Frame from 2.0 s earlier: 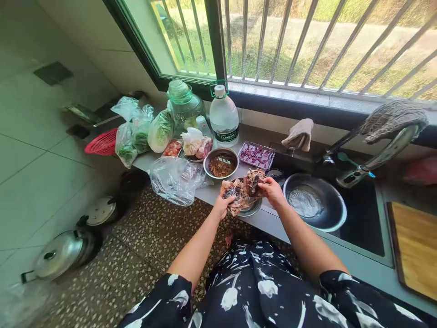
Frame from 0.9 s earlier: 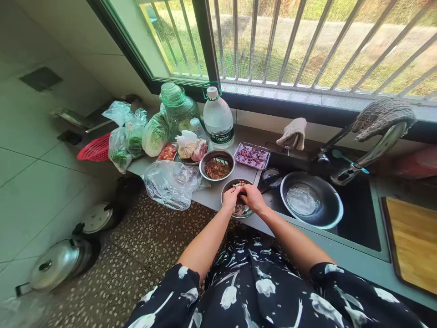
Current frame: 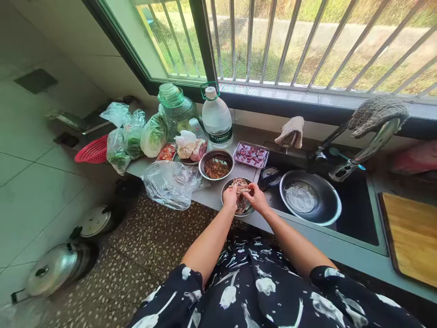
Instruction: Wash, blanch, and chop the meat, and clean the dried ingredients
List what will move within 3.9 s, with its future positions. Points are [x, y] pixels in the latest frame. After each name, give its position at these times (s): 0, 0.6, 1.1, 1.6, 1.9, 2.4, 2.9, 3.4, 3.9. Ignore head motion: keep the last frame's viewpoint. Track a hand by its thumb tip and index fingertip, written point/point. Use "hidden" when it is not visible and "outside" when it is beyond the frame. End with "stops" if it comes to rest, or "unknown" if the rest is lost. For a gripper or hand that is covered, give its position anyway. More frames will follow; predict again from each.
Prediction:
left hand: [238, 183]/[239, 185] [232, 185]/[233, 187] [236, 188]/[230, 185] [243, 195]/[240, 192] [243, 195]/[239, 193] [242, 199]/[238, 194] [241, 197]/[238, 195] [242, 196]/[240, 195] [243, 195]/[242, 195]
right hand: [244, 193]/[247, 188] [253, 193]/[254, 188] [251, 191]/[252, 187] [254, 196]/[254, 191] [252, 194]/[253, 190] [252, 206]/[251, 202] [247, 198]/[249, 197] [248, 203]/[242, 202] [245, 204]/[241, 202]

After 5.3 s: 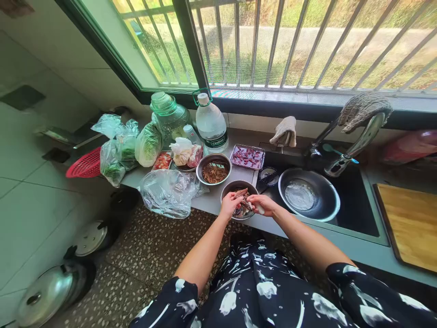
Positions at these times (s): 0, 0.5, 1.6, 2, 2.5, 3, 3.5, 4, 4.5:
smaller dark soaked cuttlefish: [242, 199] [242, 197] [242, 192] [243, 190] [264, 181] [266, 180] [271, 180] [269, 181] [272, 184]
left hand: [244, 197]/[239, 196] [243, 199]/[240, 198] [241, 193]/[241, 194] [244, 191]/[244, 193] [259, 187]/[258, 185] [265, 185]/[262, 185] [271, 185]/[266, 185] [268, 184]/[263, 184] [274, 185]/[266, 182]
right hand: [249, 201]/[249, 200] [247, 202]/[249, 203] [242, 200]/[243, 201] [244, 193]/[247, 196] [262, 189]/[263, 188] [272, 189]/[269, 185] [277, 187]/[278, 186] [285, 188]/[284, 185] [278, 185]/[276, 185]

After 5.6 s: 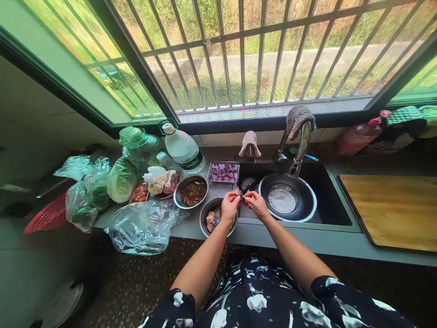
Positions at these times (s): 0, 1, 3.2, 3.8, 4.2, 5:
smaller dark soaked cuttlefish: [240, 195] [243, 198] [251, 213] stops
left hand: [240, 197]/[235, 194] [241, 196]/[236, 195] [249, 203]/[250, 207] [246, 206]/[247, 208] stops

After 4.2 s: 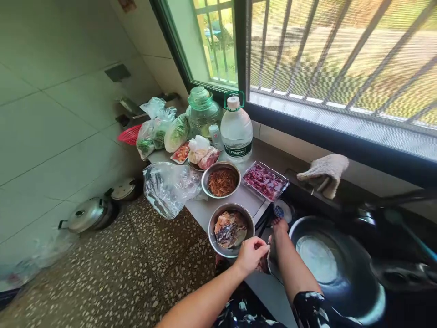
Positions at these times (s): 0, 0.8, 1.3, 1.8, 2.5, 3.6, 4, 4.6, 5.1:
smaller dark soaked cuttlefish: [265, 259] [266, 261] [265, 251] [245, 235] [250, 226] [263, 243] [272, 247] [290, 273] [295, 274]
left hand: [269, 248]/[268, 250] [271, 248]/[267, 251] [268, 239]/[266, 242] [244, 225]/[241, 222] [246, 226]/[243, 220] [260, 242]/[260, 231] [271, 249]/[272, 236] [276, 252]/[281, 245] [268, 253]/[272, 251]

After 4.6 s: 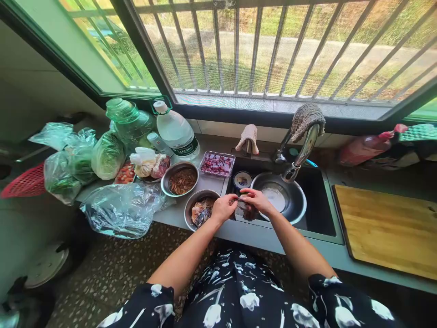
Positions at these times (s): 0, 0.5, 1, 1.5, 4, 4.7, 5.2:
smaller dark soaked cuttlefish: [247, 209] [250, 207] [240, 208] [235, 211] [247, 203] [225, 206] [191, 201]
left hand: [236, 202]/[238, 197] [231, 205]/[234, 203] [237, 199]/[236, 192] [237, 199]/[238, 198] [240, 199]/[239, 196] [225, 197]/[228, 201] [189, 191]/[193, 195]
right hand: [242, 201]/[239, 195] [250, 200]/[248, 201] [242, 192]/[241, 194] [239, 194]/[241, 194] [255, 186]/[252, 194] [235, 195]/[238, 197] [224, 191]/[225, 190]

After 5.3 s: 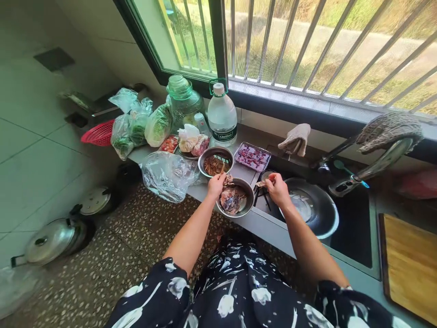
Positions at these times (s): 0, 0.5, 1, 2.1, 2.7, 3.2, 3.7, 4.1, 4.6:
large soaked dried cuttlefish: [234, 200] [234, 200] [232, 205] [271, 183] [281, 177] [286, 182] [286, 186] [286, 189] [277, 189]
smaller dark soaked cuttlefish: [227, 180] [223, 181] [214, 187] [240, 198] stops
left hand: [228, 175]/[229, 179] [225, 177]/[224, 178] [215, 180]/[215, 182] [265, 170]/[270, 178] [274, 174]/[283, 176] [279, 183]/[266, 171] [279, 180]/[283, 184] [285, 193]/[285, 188] [274, 181]/[275, 182]
right hand: [263, 181]/[265, 179] [235, 188]/[231, 183] [228, 203]/[226, 194] [277, 193]/[271, 183] [277, 186]/[282, 178] [306, 188]/[305, 187] [299, 192]/[295, 190] [295, 182]/[289, 178] [284, 186]/[281, 184]

